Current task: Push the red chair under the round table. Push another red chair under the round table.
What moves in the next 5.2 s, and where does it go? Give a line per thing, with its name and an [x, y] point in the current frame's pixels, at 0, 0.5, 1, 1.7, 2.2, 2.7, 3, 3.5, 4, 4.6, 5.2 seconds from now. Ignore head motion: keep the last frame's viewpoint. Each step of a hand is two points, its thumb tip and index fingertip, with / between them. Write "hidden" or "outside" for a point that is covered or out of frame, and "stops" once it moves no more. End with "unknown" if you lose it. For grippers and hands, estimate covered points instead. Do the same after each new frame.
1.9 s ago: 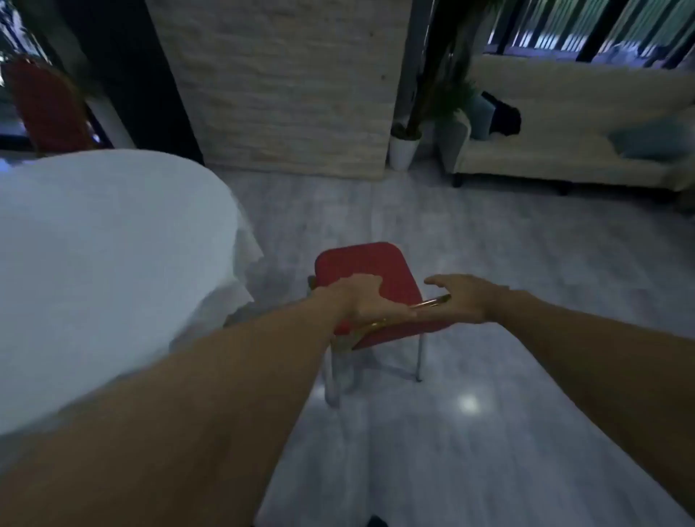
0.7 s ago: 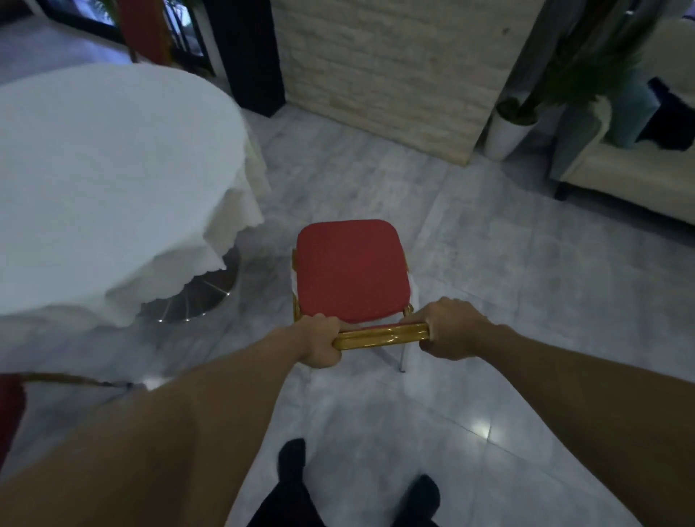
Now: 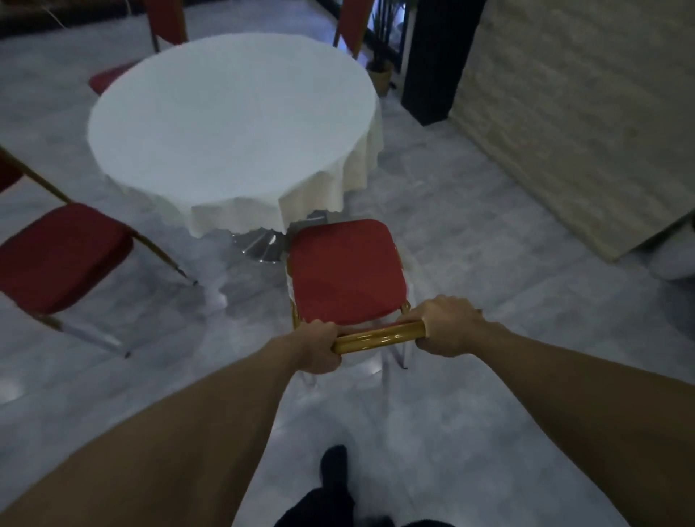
red chair with gold frame: [347, 293] [367, 290] [333, 244] [321, 235] [359, 87] stops
left hand: [334, 356]/[351, 342] [382, 355]/[397, 324] [330, 275]/[347, 257] [332, 250]/[326, 233] [392, 71]/[368, 74] [464, 2]/[434, 9] outside outside outside outside outside
right hand: [415, 334]/[392, 326] [451, 311]/[427, 313] [394, 241]/[375, 246] [371, 224]/[357, 214] [412, 65]/[420, 71] outside/[471, 2] outside outside outside outside outside

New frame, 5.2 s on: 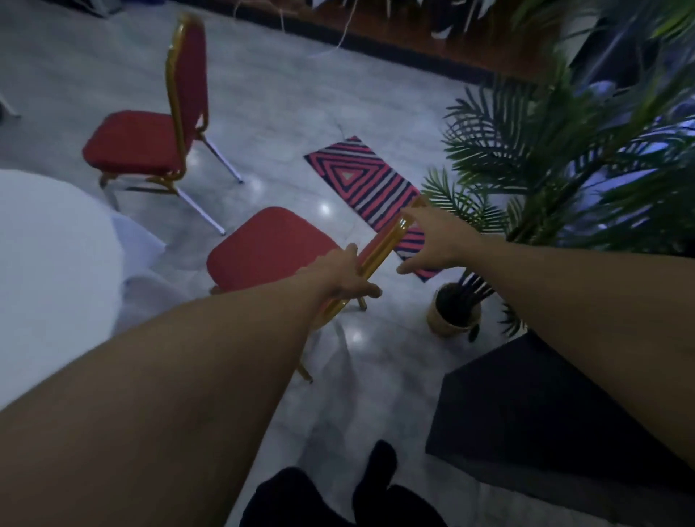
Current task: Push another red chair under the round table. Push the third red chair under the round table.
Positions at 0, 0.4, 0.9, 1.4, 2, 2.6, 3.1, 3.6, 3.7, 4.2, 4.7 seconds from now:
red chair with gold legs: [304, 261] [313, 253] [268, 227] [259, 216] [283, 234] [246, 249] [209, 261] [215, 342] stops
left hand: [385, 295]/[359, 263] [370, 289]/[364, 258] [292, 273]/[299, 238] [305, 247]/[291, 220] [345, 238]/[310, 220] [297, 254]/[269, 231] [255, 268]/[230, 246] [203, 173]/[192, 203] [175, 148]/[153, 169] [183, 29]/[146, 39] [182, 2]/[150, 8]
right hand: [390, 273]/[399, 210] [391, 253]/[372, 237] [331, 225]/[316, 238] [318, 194]/[302, 210] [331, 188]/[324, 203] [286, 205]/[281, 221] [241, 213]/[239, 226] [212, 173]/[185, 177] [188, 143]/[168, 145] [189, 28]/[176, 30] outside

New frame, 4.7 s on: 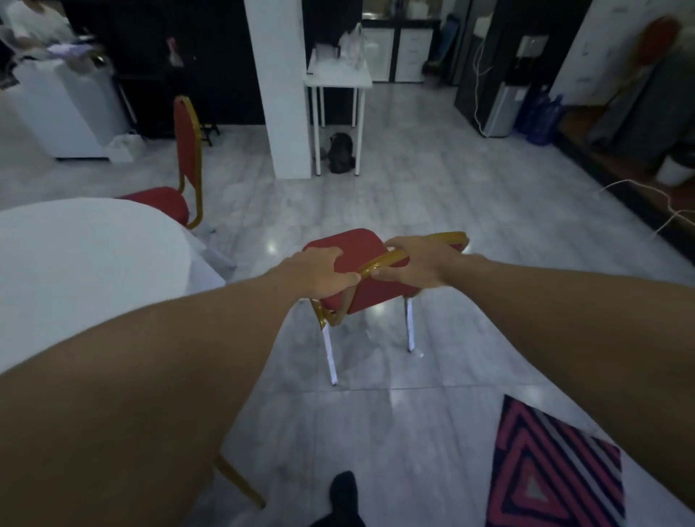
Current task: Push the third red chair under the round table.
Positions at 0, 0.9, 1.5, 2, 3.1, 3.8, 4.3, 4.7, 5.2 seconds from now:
red chair with white-wrapped legs: [367, 277] [364, 270] [354, 266] [335, 265] [314, 253] [265, 255] [246, 261] [216, 196] [216, 196]
left hand: [360, 274]/[338, 248] [409, 266]/[393, 247] [397, 249]/[403, 250] [403, 233]/[403, 229] [382, 187]/[369, 188] [321, 189]/[312, 189] [293, 192]/[283, 190] [275, 148]/[256, 172] [239, 102]/[218, 114]
right hand: [369, 272]/[386, 244] [435, 258]/[417, 234] [427, 236]/[409, 242] [414, 214]/[400, 226] [369, 170]/[366, 182] [308, 174]/[307, 185] [280, 176]/[277, 187] [274, 145]/[250, 159] [239, 97]/[222, 107]

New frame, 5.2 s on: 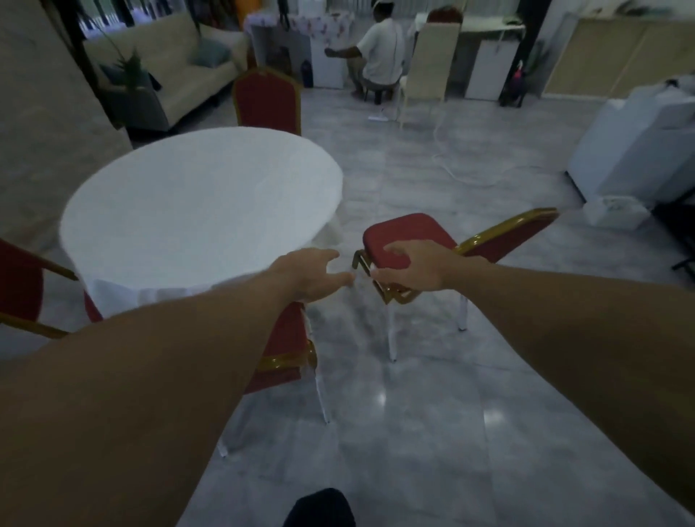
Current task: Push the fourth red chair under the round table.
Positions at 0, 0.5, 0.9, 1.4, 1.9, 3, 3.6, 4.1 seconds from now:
red chair with white-wrapped legs: [434, 252] [434, 252] [434, 252] [426, 256] [419, 251] [395, 254] [364, 248] [359, 248]
left hand: [356, 273]/[336, 250] [471, 230]/[443, 213] [502, 229]/[476, 210] [496, 247]/[490, 237] [490, 229]/[494, 223] [507, 193]/[497, 190] [454, 183]/[443, 179] [443, 181]/[430, 176]
right hand: [369, 271]/[387, 255] [471, 223]/[484, 205] [519, 230]/[519, 197] [536, 237]/[513, 217] [526, 208]/[511, 215] [494, 167]/[490, 176] [444, 157]/[443, 166] [433, 158]/[431, 166]

